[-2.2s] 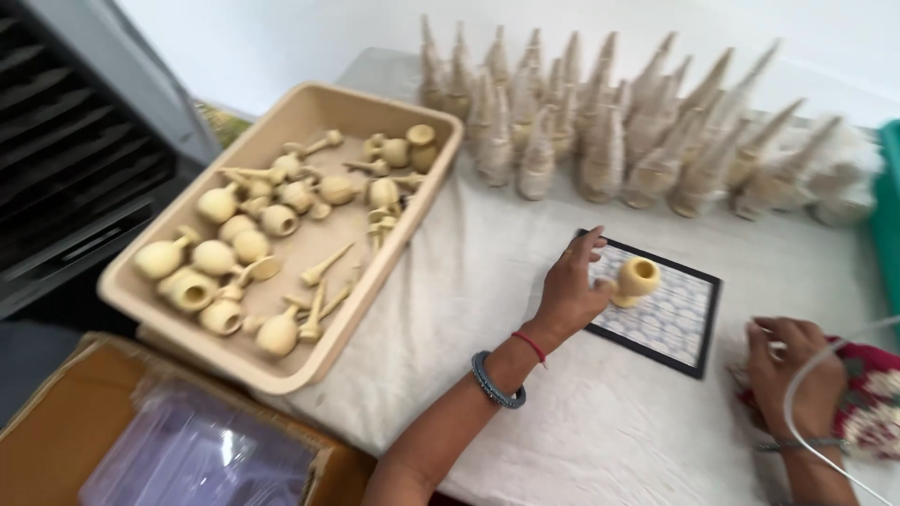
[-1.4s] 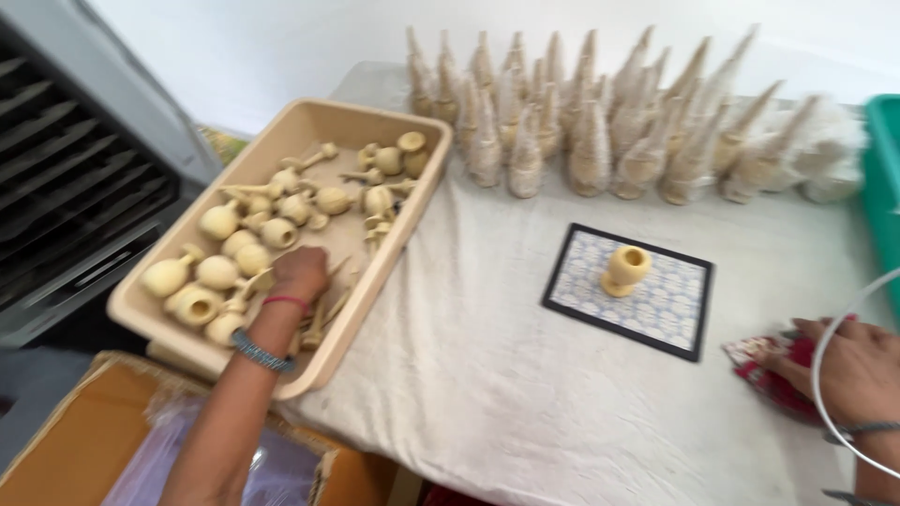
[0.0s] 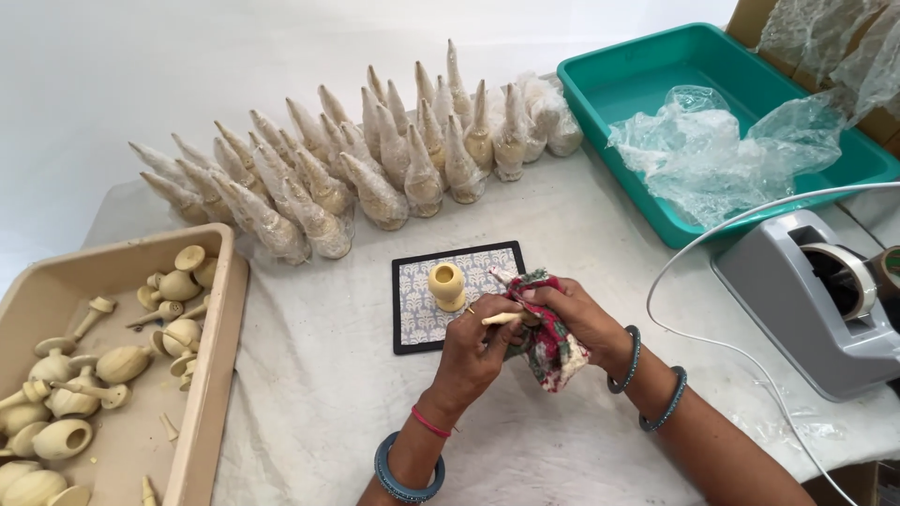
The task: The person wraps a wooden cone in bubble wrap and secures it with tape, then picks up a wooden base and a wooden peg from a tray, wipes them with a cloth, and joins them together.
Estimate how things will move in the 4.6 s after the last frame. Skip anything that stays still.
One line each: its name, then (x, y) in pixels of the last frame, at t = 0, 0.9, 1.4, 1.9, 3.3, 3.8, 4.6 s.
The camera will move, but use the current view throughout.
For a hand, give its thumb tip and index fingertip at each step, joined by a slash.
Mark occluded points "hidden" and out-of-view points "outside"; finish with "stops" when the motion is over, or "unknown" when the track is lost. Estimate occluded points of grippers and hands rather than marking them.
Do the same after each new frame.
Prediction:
tapered wooden peg: (505, 319) (496, 318) (497, 304) (496, 310) (465, 293) (474, 296) (536, 280)
red floral cloth: (548, 332) (538, 333) (555, 300) (545, 325) (544, 312) (545, 311) (538, 318)
left hand: (517, 317)/(517, 305) (510, 316)/(507, 312) (494, 309)/(497, 302) (492, 312)/(497, 305) (464, 298)/(459, 295) (477, 303)/(470, 297) (509, 318)/(492, 297)
right hand: (528, 294)/(514, 295) (524, 299)/(516, 295) (559, 272)/(548, 270) (539, 291)/(523, 288) (531, 299)/(525, 290) (524, 307)/(524, 291) (525, 301)/(526, 277)

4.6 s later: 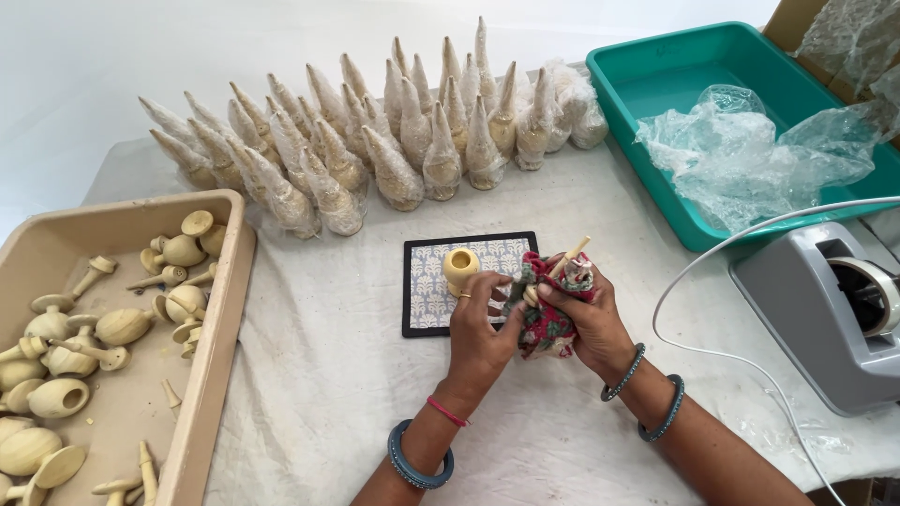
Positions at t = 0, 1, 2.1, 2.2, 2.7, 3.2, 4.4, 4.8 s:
round hollow wooden base: (461, 270) (461, 270) (461, 270) (459, 274) (454, 275) (450, 274) (445, 276) (440, 276)
tapered wooden peg: (558, 267) (544, 296) (564, 266) (556, 268) (464, 242) stops
red floral cloth: (548, 306) (573, 294) (641, 254) stops
left hand: (524, 304)/(509, 281) (538, 315)/(532, 294) (507, 295)/(470, 262) (493, 286)/(439, 249) (485, 282)/(447, 252) (481, 280)/(448, 252) (481, 278)/(450, 258) (472, 282)/(437, 260)
right hand: (543, 288)/(545, 264) (562, 275)/(570, 256) (552, 277)/(546, 267) (547, 276)/(543, 264) (456, 255)/(458, 240) (454, 255)/(455, 242) (452, 261)/(442, 241) (448, 256)/(441, 248)

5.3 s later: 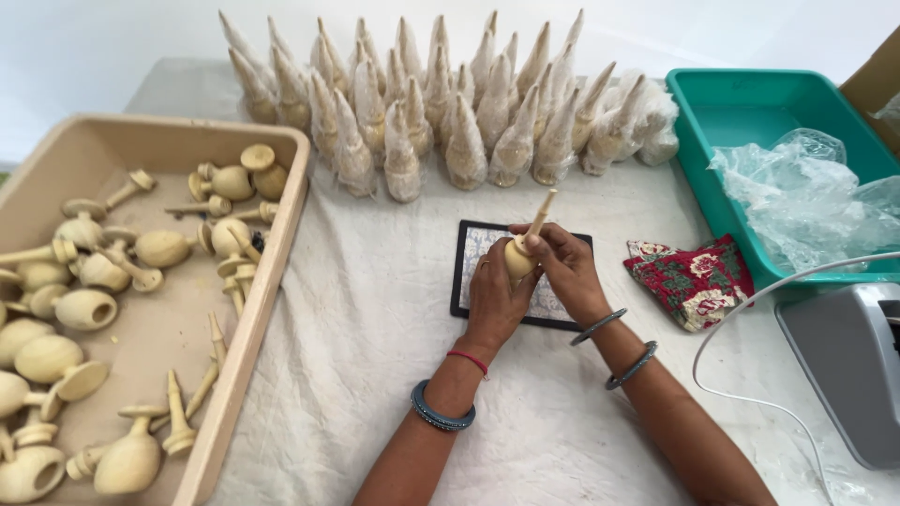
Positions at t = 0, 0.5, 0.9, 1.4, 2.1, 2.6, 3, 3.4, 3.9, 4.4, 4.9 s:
round hollow wooden base: (519, 259) (522, 270) (522, 273) (517, 269) (519, 284) (521, 285) (520, 284) (514, 278) (531, 269) (521, 274) (541, 284)
tapered wooden peg: (537, 221) (541, 231) (542, 231) (538, 241) (536, 263) (537, 267) (536, 268) (540, 253) (543, 237) hidden hidden
red floral cloth: (693, 280) (693, 280) (693, 280) (693, 280) (693, 280) (693, 280) (693, 280) (693, 280) (664, 266) (539, 248) (568, 260)
left hand: (540, 269)/(514, 238) (555, 282)/(530, 249) (549, 286)/(535, 257) (538, 275)/(514, 255) (545, 298)/(527, 276) (546, 295)/(527, 277) (552, 289)/(525, 276) (542, 287)/(518, 269) (559, 279)/(529, 248) (544, 280)/(527, 250) (573, 310)/(563, 273)
right hand: (539, 233)/(525, 226) (531, 254)/(508, 227) (534, 252)/(515, 253) (544, 223)/(539, 206) (560, 206)/(564, 250) (557, 199)/(562, 243) (566, 204)/(561, 251) (561, 215)/(548, 239) (650, 286)/(676, 255) (539, 268)/(551, 241) (556, 267)/(556, 249)

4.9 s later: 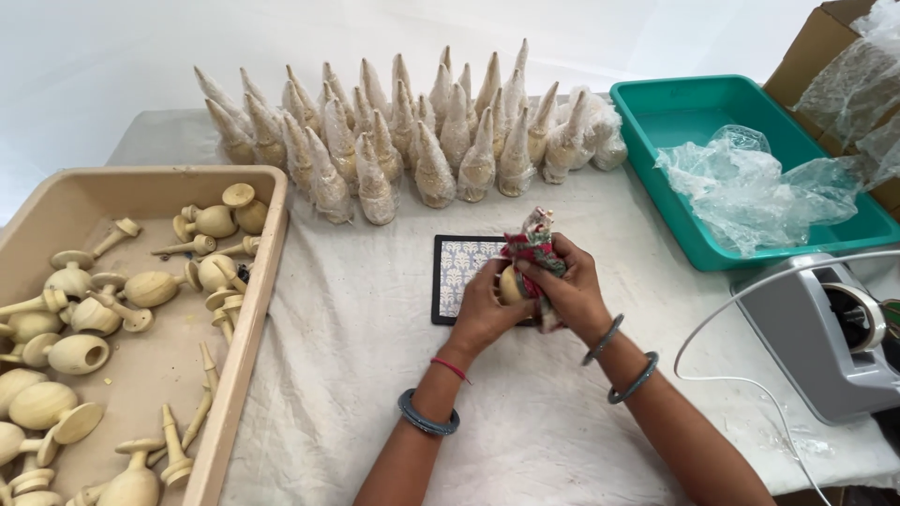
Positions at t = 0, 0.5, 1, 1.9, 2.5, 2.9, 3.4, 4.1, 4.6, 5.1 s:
round hollow wooden base: (509, 285) (514, 308) (516, 288) (500, 276) (521, 250) (518, 251) (529, 249) stops
tapered wooden peg: hidden hidden (530, 240) (507, 238) (530, 216) (527, 220) (540, 216) stops
red floral cloth: (534, 261) (544, 278) (565, 243) (524, 297) (715, 289) stops
whitish bubble wrap sheet: (726, 183) (726, 183) (726, 183) (726, 183) (726, 183) (726, 183) (726, 183) (736, 179) (783, 204) (665, 230)
left hand: (540, 306)/(529, 274) (524, 306)/(534, 286) (537, 296)/(527, 274) (525, 291)/(511, 259) (543, 261)/(518, 231) (535, 269)/(510, 232) (506, 287)/(476, 239) (488, 274)/(475, 266) (764, 260)/(743, 174) (648, 232)/(653, 222)
right hand: (520, 268)/(519, 252) (534, 267)/(526, 251) (567, 229)/(560, 218) (557, 301)/(538, 268) (579, 291)/(583, 259) (573, 307)/(573, 282) (785, 219)/(810, 201) (775, 175)/(778, 173) (859, 185)/(859, 180) (768, 185)/(777, 167)

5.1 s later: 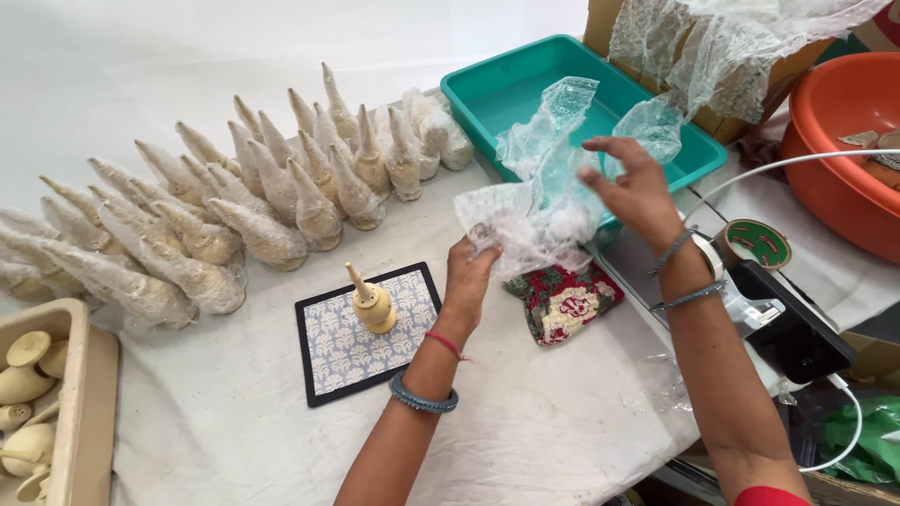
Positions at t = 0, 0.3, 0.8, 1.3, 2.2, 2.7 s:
whitish bubble wrap sheet: (527, 225) (506, 237) (541, 267) (502, 275) (478, 350) (467, 357)
clear crumpled bubble wrap sheet: (605, 134) (597, 145) (599, 156) (591, 156) stops
left hand: (499, 243)/(503, 229) (472, 263)/(483, 260) (507, 313)/(465, 265) (458, 307)/(461, 309) (413, 382)/(410, 379) (402, 385)/(402, 398)
right hand: (588, 167)/(591, 147) (599, 182)/(591, 154) (589, 201)/(573, 177) (567, 219)/(593, 182) (575, 259)/(557, 242) (532, 366)/(515, 355)

